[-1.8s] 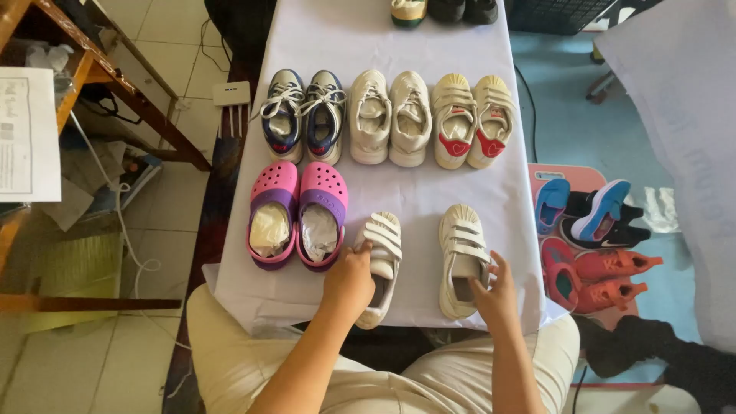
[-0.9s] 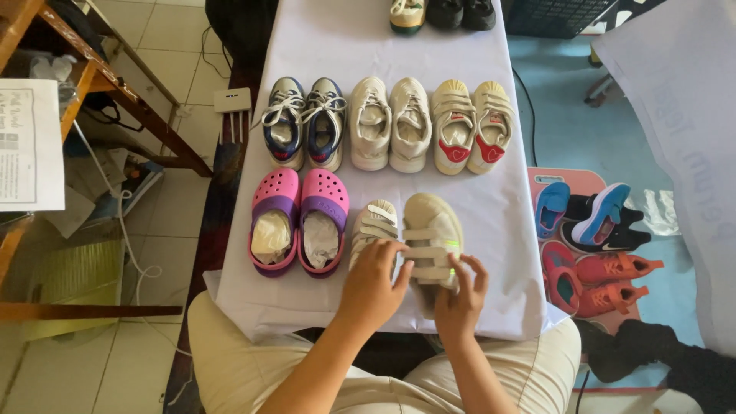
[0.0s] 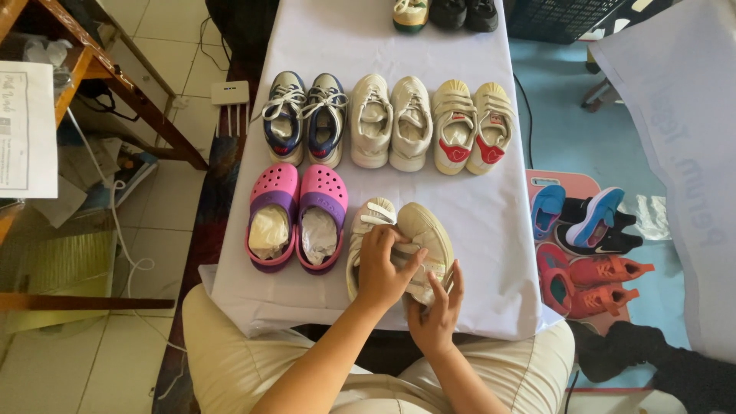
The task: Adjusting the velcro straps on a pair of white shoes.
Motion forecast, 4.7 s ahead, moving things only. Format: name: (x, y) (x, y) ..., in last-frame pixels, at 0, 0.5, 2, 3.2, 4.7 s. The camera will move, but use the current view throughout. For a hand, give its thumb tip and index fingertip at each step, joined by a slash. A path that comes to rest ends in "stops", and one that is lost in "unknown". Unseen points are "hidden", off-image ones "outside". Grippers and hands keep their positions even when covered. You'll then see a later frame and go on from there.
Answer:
white velcro sneaker: (427, 255) (426, 256) (421, 253) (459, 247) (433, 248)
left hand: (424, 250)/(404, 246) (419, 249)/(404, 247) (371, 237)/(375, 242) (393, 248)/(402, 245) (433, 257)/(409, 238)
right hand: (424, 295)/(432, 275) (429, 298)/(431, 274) (436, 297)/(433, 271) (466, 280)/(479, 259) (439, 293)/(439, 269)

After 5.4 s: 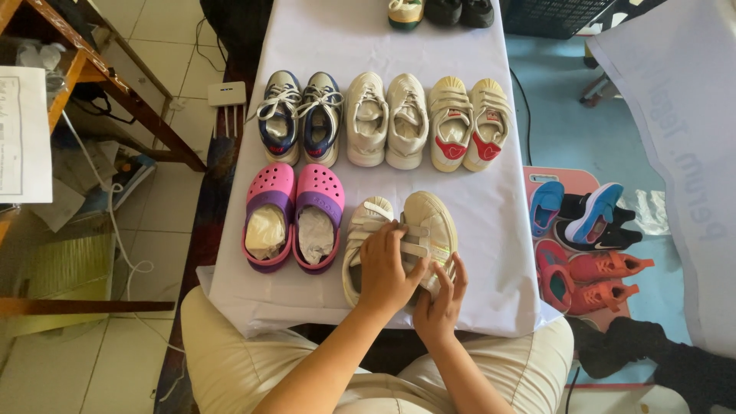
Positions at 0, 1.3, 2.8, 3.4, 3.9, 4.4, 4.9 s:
white velcro sneaker: (429, 245) (429, 244) (449, 242) (433, 245) stops
left hand: (427, 255)/(407, 231) (398, 237)/(407, 235) (427, 264)/(425, 259) (434, 277)/(422, 264) (426, 269)/(420, 266) (424, 269)/(414, 257) (402, 254)/(400, 256)
right hand: (438, 290)/(436, 265) (438, 289)/(435, 265) (453, 284)/(459, 263) (439, 284)/(441, 268) stops

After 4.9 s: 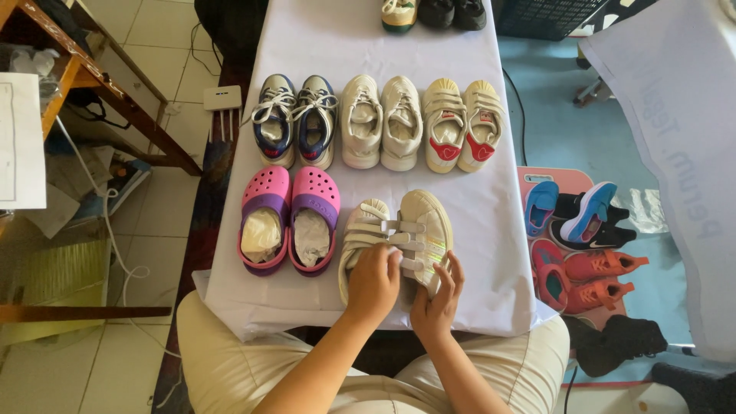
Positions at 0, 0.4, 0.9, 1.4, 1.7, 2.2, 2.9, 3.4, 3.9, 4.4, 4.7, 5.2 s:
white velcro sneaker: (425, 244) (426, 244) (425, 243) (435, 243) (440, 243) (430, 244) stops
left hand: (397, 254)/(395, 256) (412, 269)/(395, 255) (400, 254)/(393, 251) (413, 264)/(394, 255) (425, 272)/(399, 252) (426, 274)/(396, 244) (426, 273)/(395, 246) (423, 272)/(395, 245) (416, 269)/(396, 245) (407, 263)/(393, 247) (409, 263)/(390, 249) (401, 258)/(391, 258)
right hand: (433, 286)/(435, 266) (434, 286)/(438, 265) (434, 287)/(439, 264) (445, 284)/(456, 264) (449, 283)/(461, 264) (440, 285)/(449, 264) (440, 287)/(448, 265) (439, 287)/(447, 265) (438, 289)/(447, 265) (439, 286)/(448, 265) (440, 286)/(448, 266) (435, 282)/(446, 262)

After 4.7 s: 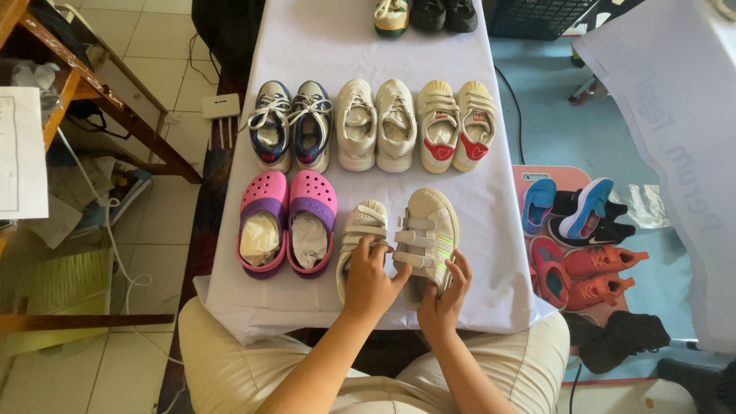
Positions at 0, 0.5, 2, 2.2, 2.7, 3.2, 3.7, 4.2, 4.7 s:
white velcro sneaker: (429, 243) (427, 243) (444, 246) (445, 247) (441, 251) (435, 255) (428, 261) stops
left hand: (406, 262)/(387, 249) (399, 258)/(389, 258) (390, 248)/(372, 228) (399, 252)/(378, 228) (423, 255)/(417, 221) (428, 271)/(410, 239) (401, 245)/(410, 232) (393, 253)/(403, 248) (371, 252)/(381, 236)
right hand: (439, 285)/(445, 264) (433, 281)/(443, 261) (453, 278)/(469, 261) (452, 279)/(467, 264) (446, 293)/(472, 269) (436, 303)/(456, 278) (445, 269)/(450, 244) (418, 260)/(427, 251) (414, 259)/(422, 256)

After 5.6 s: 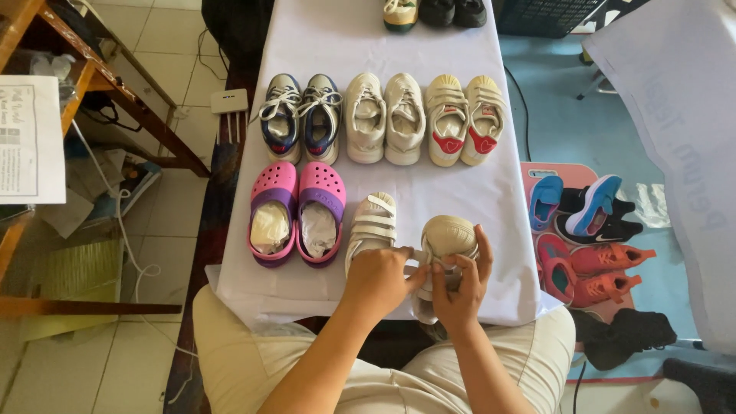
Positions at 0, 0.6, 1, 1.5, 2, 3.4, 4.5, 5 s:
white velcro sneaker: (444, 265) (439, 251) (435, 227) (434, 232) (433, 234) (479, 224) stops
white velcro sneaker: (369, 245) (369, 245) (374, 235) (373, 240) (372, 244) (373, 243) (404, 236) (401, 237)
left hand: (431, 268)/(410, 257) (414, 258)/(410, 233) (404, 220)/(384, 192) (377, 245)/(380, 219) (358, 251)/(361, 219) (361, 251)/(355, 226) (388, 239)/(380, 238) (388, 245)/(380, 248)
right hand: (439, 262)/(448, 262) (432, 248)/(437, 247) (442, 210)/(444, 197) (436, 231)/(455, 221) (445, 242)/(454, 218) (422, 246)/(427, 227) (387, 249)/(430, 210) (376, 259)/(426, 219)

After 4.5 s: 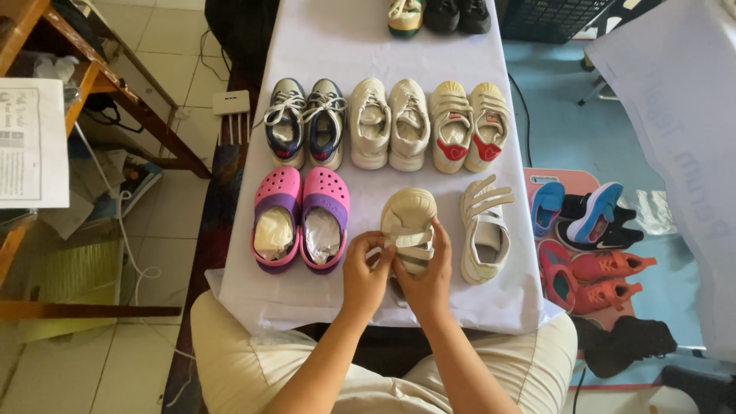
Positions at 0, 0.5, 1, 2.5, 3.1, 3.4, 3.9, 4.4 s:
white velcro sneaker: (409, 244) (406, 245) (410, 244) (391, 243) (402, 244) (399, 242) (407, 251) (406, 257)
left hand: (393, 247)/(385, 246) (394, 253)/(385, 256) (436, 294)/(421, 268) (411, 289)/(396, 272) (449, 308)/(426, 237) (439, 288)/(426, 234) (417, 266)/(431, 245) (418, 265)/(415, 251)
right hand: (392, 257)/(436, 218) (381, 267)/(431, 227) (429, 257)/(435, 231) (388, 276)/(409, 246) (420, 267)/(429, 244) (415, 262)/(425, 244) (439, 252)/(434, 231) (435, 259)/(429, 256)

